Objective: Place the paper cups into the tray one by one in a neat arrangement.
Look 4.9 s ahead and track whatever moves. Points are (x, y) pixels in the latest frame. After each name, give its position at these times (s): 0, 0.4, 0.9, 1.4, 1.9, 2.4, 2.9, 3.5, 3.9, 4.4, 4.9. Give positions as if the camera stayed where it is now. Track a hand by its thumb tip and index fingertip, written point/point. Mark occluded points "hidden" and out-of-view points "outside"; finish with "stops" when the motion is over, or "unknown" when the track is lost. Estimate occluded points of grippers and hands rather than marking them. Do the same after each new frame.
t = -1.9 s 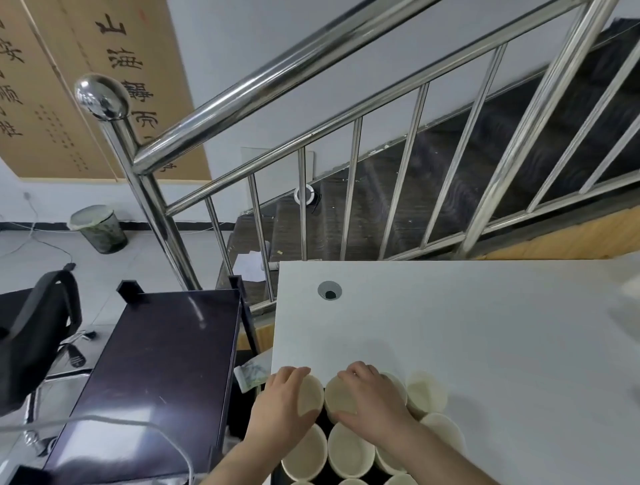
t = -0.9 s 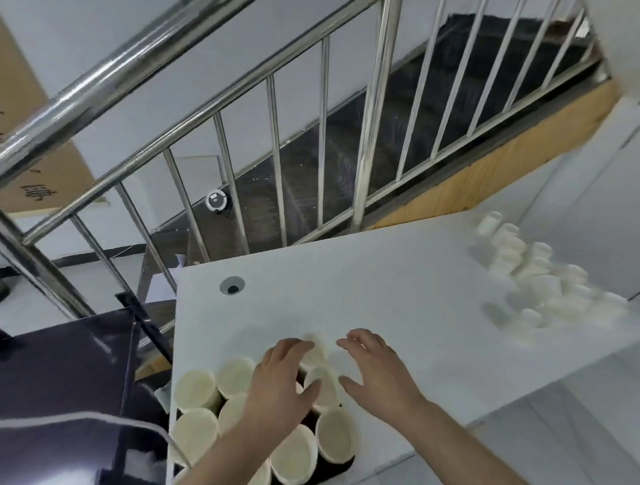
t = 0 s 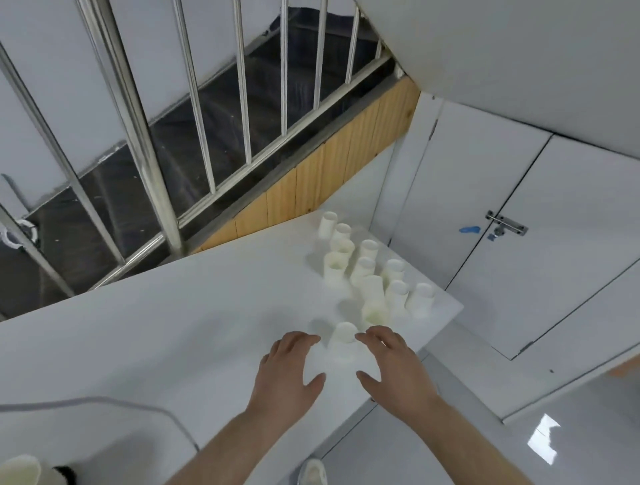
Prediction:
white paper cup: (335, 267) (335, 267) (335, 267) (336, 266) (330, 269) (308, 281) (259, 335) (218, 421) outside outside outside
white paper cup: (343, 249) (343, 249) (343, 249) (342, 249) (339, 253) (331, 259) (308, 308) (276, 381) (202, 451) outside outside
left hand: (323, 369)/(318, 333) (345, 306)/(337, 281) (339, 283)/(326, 263) (347, 262)/(330, 245) (340, 262)/(325, 244) (321, 277)/(305, 257) (269, 340)/(254, 305) (228, 447)/(212, 392) outside outside outside
right hand: (356, 366)/(353, 328) (372, 304)/(366, 277) (356, 272)/(345, 253) (352, 251)/(333, 236) (347, 252)/(326, 240) (339, 262)/(318, 243) (309, 316)/(288, 287) (275, 403)/(247, 360) outside/(154, 439) outside outside

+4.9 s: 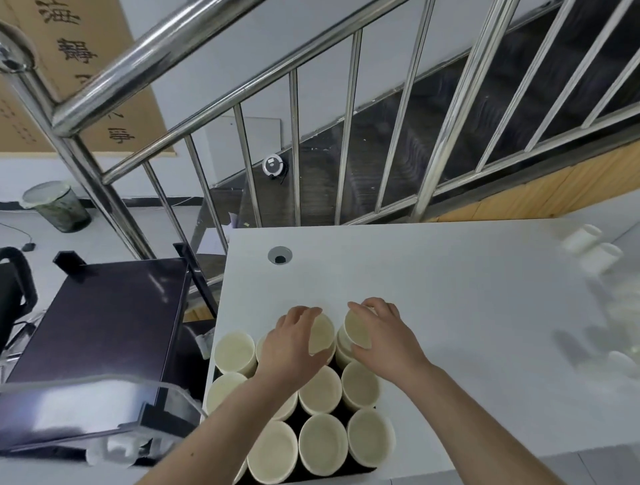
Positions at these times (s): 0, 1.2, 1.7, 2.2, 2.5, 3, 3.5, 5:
white paper cup: (361, 328) (355, 342) stops
white paper cup: (615, 368) (615, 368) (615, 368) (615, 368) (615, 368) (604, 367) (608, 357) (593, 338)
left hand: (331, 344)/(319, 304) (342, 345)/(336, 310) (496, 365)/(491, 324) (625, 374)/(619, 334) (634, 342)/(626, 309) (609, 327)/(597, 299) outside/(604, 321) (615, 347)/(603, 309)
right hand: (354, 339)/(349, 297) (371, 343)/(366, 307) (546, 372)/(536, 329) outside outside (617, 367)/(598, 335) (629, 354)/(613, 331) outside/(630, 320)

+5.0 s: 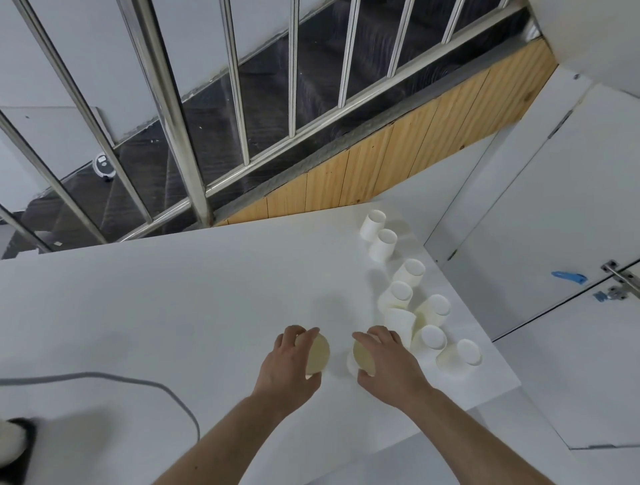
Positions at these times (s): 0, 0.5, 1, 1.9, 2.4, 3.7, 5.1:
white paper cup: (313, 355) (295, 354) outside outside outside outside outside
white paper cup: (364, 358) (353, 360) (290, 460) outside outside outside outside
left hand: (318, 367)/(316, 322) (302, 370)/(301, 322) outside/(231, 436) outside outside outside outside
right hand: (361, 366)/(353, 326) (341, 371)/(341, 326) (277, 472)/(275, 409) outside outside outside outside

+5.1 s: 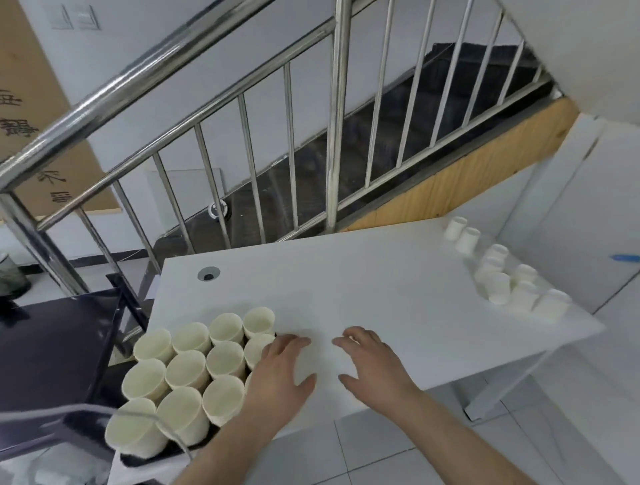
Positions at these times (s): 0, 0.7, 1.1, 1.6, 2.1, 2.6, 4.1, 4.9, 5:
white paper cup: (498, 288) (498, 288) (498, 288) (498, 288) (500, 288) (490, 266) (479, 277) hidden hidden
white paper cup: (523, 296) (523, 296) (523, 296) (523, 296) (523, 296) (523, 296) (492, 277) (488, 277) (487, 280)
left hand: (315, 371)/(310, 336) (468, 340)/(463, 311) (488, 301)/(481, 279) (483, 278)/(474, 262) (484, 278)/(473, 263) (498, 256)/(473, 255) (502, 276)/(471, 251) (507, 274)/(492, 247) (506, 277)/(486, 249)
right hand: (339, 369)/(330, 332) (495, 350)/(487, 317) (517, 316)/(511, 289) (509, 288)/(506, 266) (505, 294)/(496, 273) (506, 273)/(496, 244) (509, 261)/(504, 253) (502, 261)/(494, 256) (505, 266)/(495, 262)

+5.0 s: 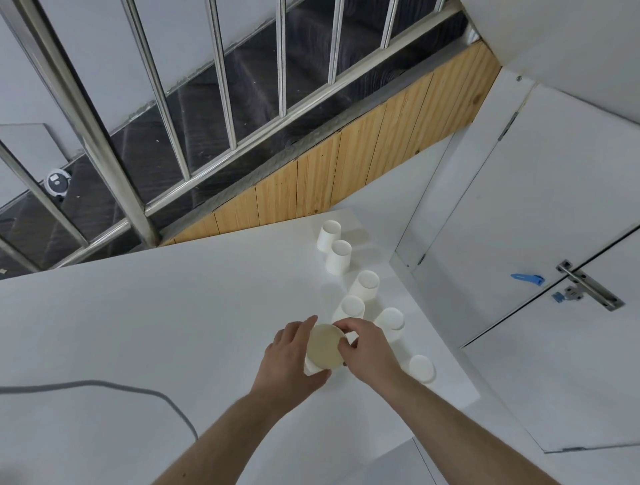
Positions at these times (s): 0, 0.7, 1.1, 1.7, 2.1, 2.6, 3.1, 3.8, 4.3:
white paper cup: hidden (284, 374) (283, 362) (241, 397) outside outside outside outside outside
white paper cup: (326, 347) (344, 362) (337, 363) (320, 380) outside outside outside outside outside
left hand: (331, 367)/(314, 312) (287, 384)/(296, 343) (293, 371)/(292, 327) (255, 409)/(250, 352) outside outside outside outside outside
right hand: (340, 337)/(330, 327) (345, 354)/(352, 332) (331, 374)/(325, 334) (303, 399)/(302, 347) outside/(210, 464) outside outside outside outside

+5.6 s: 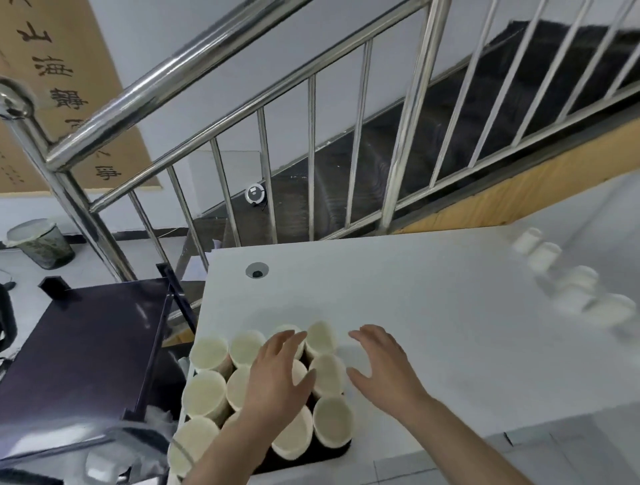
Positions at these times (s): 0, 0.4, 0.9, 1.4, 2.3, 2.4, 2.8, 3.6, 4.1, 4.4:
white paper cup: (610, 310) (610, 310) (610, 310) (610, 310) outside outside outside (599, 286) outside outside
left hand: (313, 370)/(305, 331) (454, 382)/(441, 340) (596, 387)/(581, 345) (630, 337)/(614, 309) (639, 329)/(617, 305) outside/(616, 297) outside/(632, 275) (571, 321)/(544, 289) (589, 291)/(554, 264) (600, 285)/(576, 258)
right hand: (346, 363)/(347, 327) (485, 383)/(479, 341) (626, 392)/(617, 352) outside outside outside outside/(632, 296) (581, 294)/(570, 275) (588, 273)/(579, 269) (597, 271)/(588, 272)

